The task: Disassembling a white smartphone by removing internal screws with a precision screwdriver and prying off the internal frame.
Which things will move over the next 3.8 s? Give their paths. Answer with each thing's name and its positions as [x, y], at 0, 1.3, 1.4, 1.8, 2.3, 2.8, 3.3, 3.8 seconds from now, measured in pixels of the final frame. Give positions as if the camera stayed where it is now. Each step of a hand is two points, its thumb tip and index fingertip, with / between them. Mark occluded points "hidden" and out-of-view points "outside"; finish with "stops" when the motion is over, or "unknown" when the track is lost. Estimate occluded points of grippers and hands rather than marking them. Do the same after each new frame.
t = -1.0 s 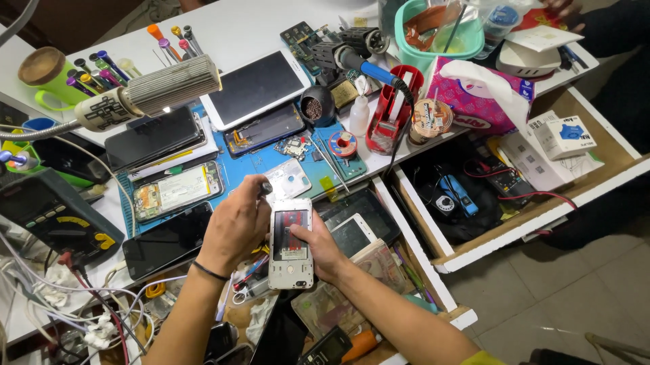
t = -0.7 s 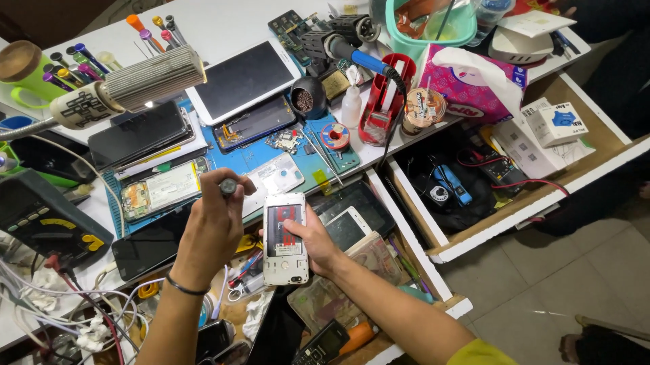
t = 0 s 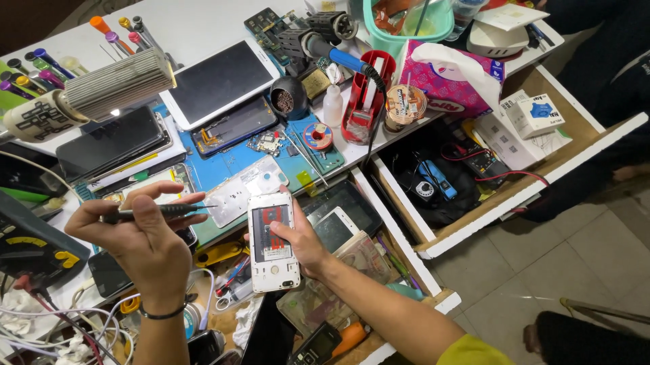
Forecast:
dark precision screwdriver: [158, 212] [178, 205] [197, 200] [208, 208] [219, 216] [223, 212] [230, 205] [237, 198]
left hand: [137, 193]/[125, 207] [188, 209]/[147, 213] [213, 203]/[169, 206] [338, 210]/[332, 187] [226, 218]/[213, 200] [229, 215]/[218, 194] [233, 210]/[226, 188] [244, 205]/[239, 195]
right hand: [271, 223]/[281, 187] [273, 228]/[273, 231] [277, 231]/[272, 231] [276, 230]/[273, 228] [266, 233]/[265, 235] [267, 229]/[266, 234] [270, 233]/[268, 236] [277, 227]/[273, 228]

